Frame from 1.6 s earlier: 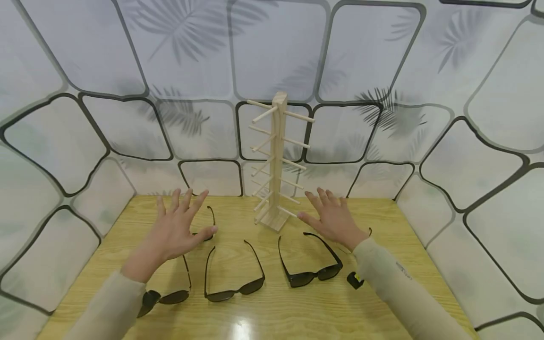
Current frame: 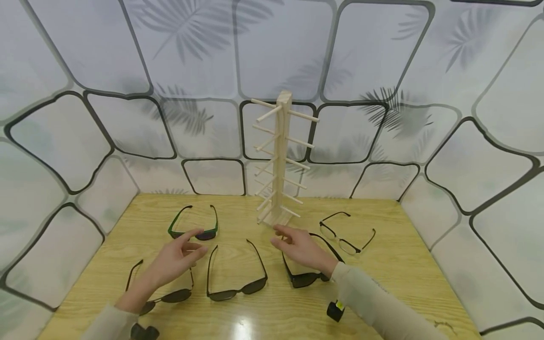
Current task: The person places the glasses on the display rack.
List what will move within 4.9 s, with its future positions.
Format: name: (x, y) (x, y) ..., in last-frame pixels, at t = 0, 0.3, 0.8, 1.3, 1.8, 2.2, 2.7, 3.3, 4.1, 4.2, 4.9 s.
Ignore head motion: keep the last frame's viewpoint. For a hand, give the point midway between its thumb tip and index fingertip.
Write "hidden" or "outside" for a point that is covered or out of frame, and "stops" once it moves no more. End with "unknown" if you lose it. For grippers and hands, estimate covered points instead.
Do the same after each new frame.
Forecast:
thin-framed dark sunglasses: (238, 289) (238, 289) (238, 289) (238, 289) (238, 289) (238, 289) (237, 290) (235, 286) (234, 283) (234, 283) (235, 276)
left hand: (206, 238) (207, 248) (209, 254) (211, 257) (212, 260) (212, 264) (211, 264) (209, 259) (211, 253) (211, 252) (217, 240)
right hand: (271, 232) (268, 242) (263, 250) (262, 257) (261, 261) (260, 263) (259, 264) (259, 258) (261, 255) (261, 254) (266, 253)

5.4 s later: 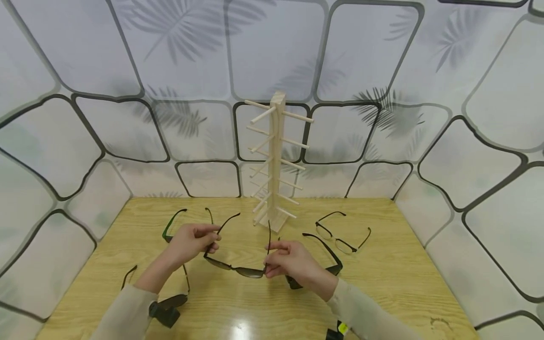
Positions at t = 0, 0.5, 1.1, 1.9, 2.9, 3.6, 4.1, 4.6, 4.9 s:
thin-framed dark sunglasses: (234, 268) (238, 258) (240, 246) (248, 229) (252, 219) (255, 212) stops
left hand: (219, 232) (222, 225) (225, 213) (234, 200) (240, 192) (244, 185) stops
right hand: (264, 253) (270, 245) (272, 234) (279, 220) (283, 212) (283, 209) (287, 206) stops

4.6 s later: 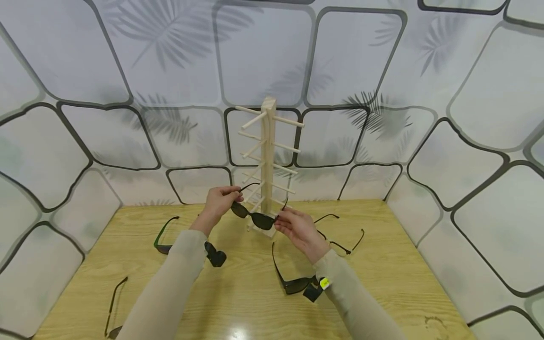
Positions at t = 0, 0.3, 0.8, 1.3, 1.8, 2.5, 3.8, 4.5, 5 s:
left hand: (239, 190) (239, 190) (239, 190) (237, 190) (225, 198) (237, 237) (281, 271) (287, 276) (286, 275)
right hand: (281, 210) (281, 210) (281, 210) (281, 211) (291, 216) (315, 227) (331, 251) (327, 253) (326, 253)

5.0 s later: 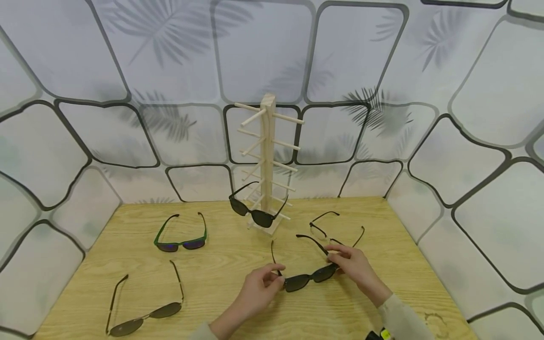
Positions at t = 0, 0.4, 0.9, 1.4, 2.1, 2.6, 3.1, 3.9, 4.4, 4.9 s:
thick-framed black sunglasses: (310, 277) (311, 276) (312, 272) (312, 270) (303, 263) (288, 248) (275, 236) (265, 220) (258, 214) (255, 209)
left hand: (286, 273) (286, 272) (285, 270) (284, 269) (270, 258) (254, 237) (243, 221) (234, 200) (232, 191) (230, 185)
right hand: (326, 251) (327, 249) (327, 241) (326, 238) (321, 232) (312, 222) (304, 217) (296, 207) (292, 205) (289, 204)

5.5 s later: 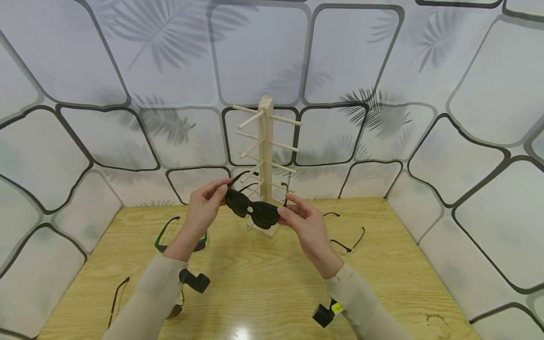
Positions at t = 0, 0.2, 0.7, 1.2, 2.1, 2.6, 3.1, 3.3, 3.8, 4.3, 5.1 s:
thick-framed black sunglasses: (252, 204) (251, 202) (248, 197) stops
left hand: (229, 183) (229, 180) (228, 174) (228, 172) (228, 174) (228, 175) (228, 175) (228, 175) (227, 175) (216, 192) (268, 244)
right hand: (282, 202) (281, 199) (277, 196) (275, 193) (275, 193) (274, 194) (274, 194) (274, 194) (274, 195) (294, 201) (334, 223)

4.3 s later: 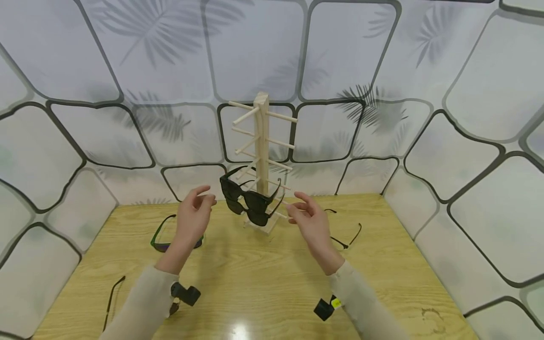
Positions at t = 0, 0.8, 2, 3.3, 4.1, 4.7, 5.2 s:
clear-lens eyeglasses: (333, 239) (333, 239) (333, 239) (330, 238) (330, 235) (333, 227) (333, 224)
left hand: (212, 190) (265, 242) (307, 224) (319, 225) (316, 221) (317, 212) (314, 207)
right hand: (290, 199) (331, 220) (351, 236) (350, 244) (353, 240) (358, 229) (359, 223)

